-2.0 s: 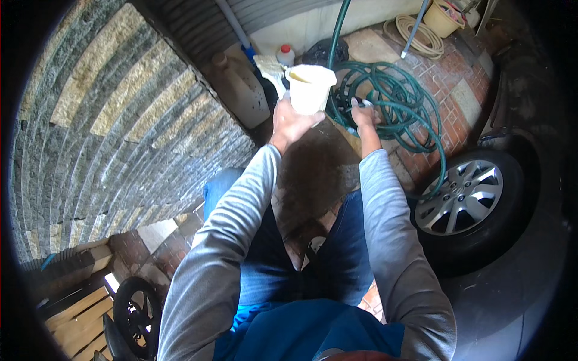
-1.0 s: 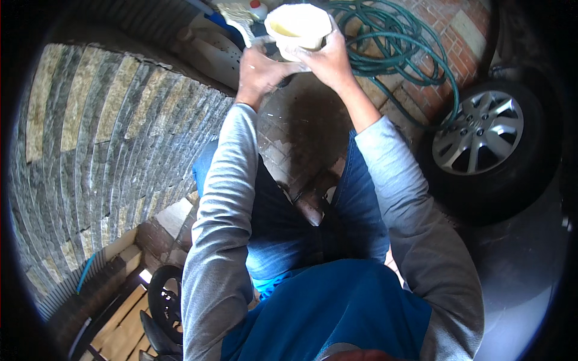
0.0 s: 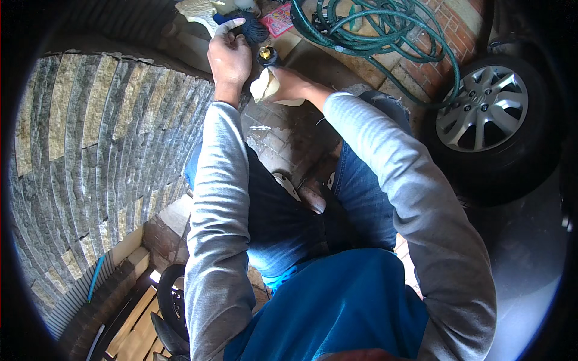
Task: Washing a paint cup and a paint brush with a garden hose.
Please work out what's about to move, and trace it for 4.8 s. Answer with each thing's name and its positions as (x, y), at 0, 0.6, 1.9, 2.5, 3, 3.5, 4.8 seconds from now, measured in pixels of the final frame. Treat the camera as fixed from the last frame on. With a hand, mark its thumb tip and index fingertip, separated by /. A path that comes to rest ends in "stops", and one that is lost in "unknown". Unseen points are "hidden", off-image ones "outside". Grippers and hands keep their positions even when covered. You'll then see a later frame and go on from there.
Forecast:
pale yellow plastic paint cup: (268, 88) (268, 99) (290, 26) (280, 14) (255, 45) (245, 27) (243, 37)
paint-covered paint brush: (200, 13) (199, 21) (206, 19) (234, 9) (203, 45) (204, 17) (186, 68)
green garden hose: (384, 27) (384, 27) (384, 27) (384, 27) (384, 27) (385, 19) outside
left hand: (239, 37)/(241, 24) (243, 41)/(239, 28) (234, 14)/(244, 26) (286, 47)/(269, 29) (263, 36)/(253, 28) (259, 46)/(243, 39) (258, 67)/(251, 70)
right hand: (264, 103)/(266, 74) (262, 111)/(268, 87) (283, 54)/(288, 4) (285, 21)/outside outside (404, 33)/(415, 19) outside

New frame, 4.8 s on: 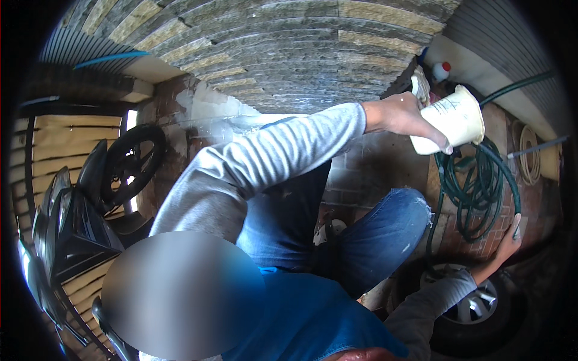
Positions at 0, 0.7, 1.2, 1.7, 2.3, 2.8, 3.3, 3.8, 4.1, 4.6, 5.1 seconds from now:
pale yellow plastic paint cup: (449, 121) (324, 156) (260, 153) (251, 148) (240, 141) (241, 150) (237, 153) (238, 152) (238, 152) (243, 137) (247, 127)
paint-covered paint brush: (420, 88) (346, 115) (255, 129) (231, 124) (207, 131) (212, 134) (211, 134) (208, 139) stops
green garden hose: (511, 185) (465, 155) (367, 129) (276, 127) (248, 112) (250, 118) (241, 122) (239, 124) (237, 125) (234, 127) (244, 118)
left hand: (443, 151)/(421, 131) (294, 174)/(308, 145) (247, 170)/(254, 150) (254, 168)/(249, 146) (253, 151)/(238, 140) (255, 157)/(241, 142) (252, 163)/(236, 145) (243, 173)/(226, 148) (226, 161)/(223, 151) (248, 144)/(248, 146) (251, 142)/(255, 140)
right hand: (517, 216)/(512, 217) (483, 181)/(480, 182) (418, 148)/(422, 152) (325, 127)/(345, 132) (272, 115)/(301, 111) (275, 124)/(300, 116) (270, 125)/(295, 117) (272, 127)/(300, 112) (270, 127)/(296, 113) (265, 128)/(291, 117) (276, 122)/(301, 109)

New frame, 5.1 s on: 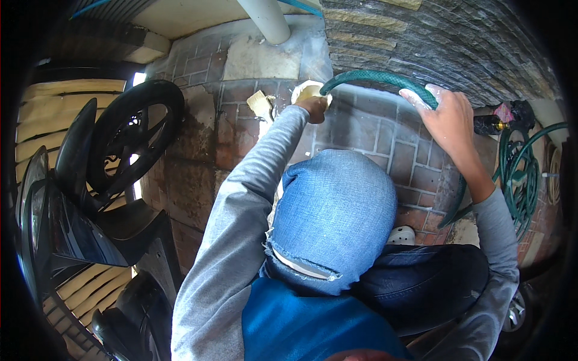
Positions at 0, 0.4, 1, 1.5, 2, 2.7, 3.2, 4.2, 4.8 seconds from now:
pale yellow plastic paint cup: (311, 96) (308, 97) (305, 92) (306, 92) (306, 95) (304, 87) stops
green garden hose: (388, 78) (379, 79) (375, 79) (374, 80) (375, 80) (379, 71) (382, 66) (383, 77) (382, 70)
left hand: (317, 115)/(321, 114) (316, 114)/(316, 111) (318, 113)/(313, 109) (323, 113)/(316, 108) (319, 110)/(315, 106) (318, 105)/(315, 89) (299, 78)/(309, 78) (318, 93)/(316, 89) (305, 101)/(307, 95)
right hand: (406, 97)/(433, 89) (395, 94)/(416, 86) (393, 95)/(411, 90) (393, 97)/(408, 92) (395, 97)/(410, 89) (400, 91)/(412, 82) (399, 83)/(415, 82) (393, 92)/(409, 93) (395, 87)/(412, 90)

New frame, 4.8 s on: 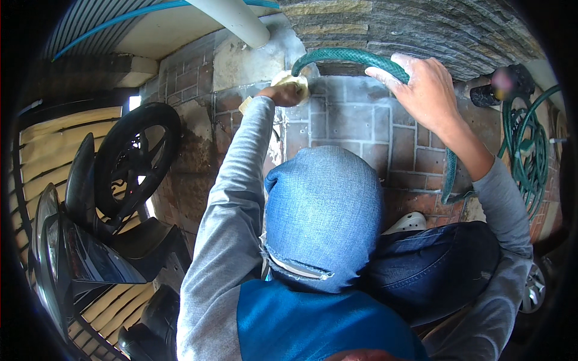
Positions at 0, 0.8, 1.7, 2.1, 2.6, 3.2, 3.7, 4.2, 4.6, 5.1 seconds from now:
pale yellow plastic paint cup: (291, 88) (289, 85) (291, 87) (291, 86) (289, 86) (292, 94) (293, 86) (287, 81) (280, 84) (271, 78)
left hand: (295, 100)/(297, 93) (302, 100)/(297, 99) (279, 71)/(284, 72) (283, 78)/(281, 74) (305, 82)/(302, 84) (301, 101)/(298, 100) (300, 97)/(298, 93) (292, 80)/(270, 72) (282, 75)/(256, 104) (287, 86)/(260, 87)

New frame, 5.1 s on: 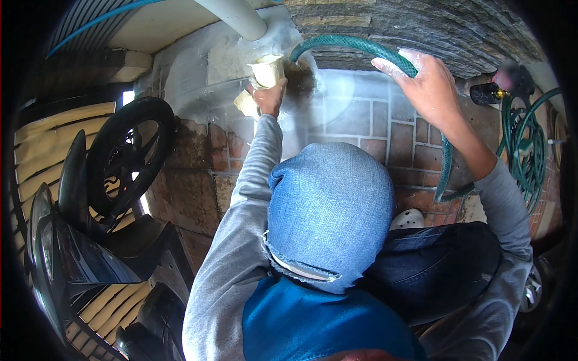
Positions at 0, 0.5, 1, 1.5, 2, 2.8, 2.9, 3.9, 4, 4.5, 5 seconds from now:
pale yellow plastic paint cup: (267, 71) (273, 87) (238, 58) (278, 79) (284, 86) (287, 70) (286, 69) (266, 66) (269, 66) (297, 64) (301, 69)
green garden hose: (363, 44) (362, 45) (363, 43) (360, 42) (353, 48) (352, 54) (352, 53) (357, 54) (355, 54) (361, 46) (361, 51)
left hand: (283, 80)/(256, 80) (265, 96)/(262, 75) (239, 69)/(228, 51) (302, 88)/(283, 77) (290, 99)/(245, 84) (298, 77)/(297, 68) (297, 80)/(297, 71) (284, 86)/(279, 75) (285, 79)/(280, 72) (294, 70)/(296, 66) (301, 88)/(295, 79)
right hand: (380, 64)/(397, 62) (377, 65)/(391, 66) (379, 63)/(393, 65) (378, 64)/(390, 64) (373, 68)/(388, 67) (373, 78)/(394, 67) (375, 76)/(395, 67) (374, 74)/(391, 78) (372, 74)/(390, 80) (371, 64)/(390, 69) (370, 68)/(389, 72)

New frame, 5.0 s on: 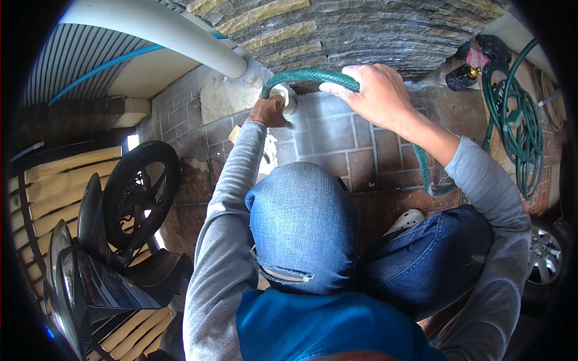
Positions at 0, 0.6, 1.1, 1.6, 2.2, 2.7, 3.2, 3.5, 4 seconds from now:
pale yellow plastic paint cup: (282, 98) (281, 99) (283, 99) (278, 100) (270, 110) (274, 99) (276, 104) (273, 106) (271, 105)
green garden hose: (318, 75) (319, 78) (319, 77) (318, 77) (316, 80) (306, 77) (307, 80) (301, 84) (298, 83)
left hand: (286, 115)/(279, 108) (303, 116)/(295, 105) (292, 113)/(282, 108) (300, 119)/(287, 109) (291, 110)/(283, 102) (287, 111)/(278, 101) (292, 112)/(283, 100) (297, 112)/(285, 100) (276, 118)/(268, 105)
right hand: (326, 88)/(348, 86) (330, 92)/(348, 79) (332, 87)/(350, 80) (327, 92)/(347, 79) (321, 94)/(337, 88) (318, 97)/(335, 87) (321, 99)/(332, 89) (321, 102)/(329, 93) (321, 101)/(329, 93)

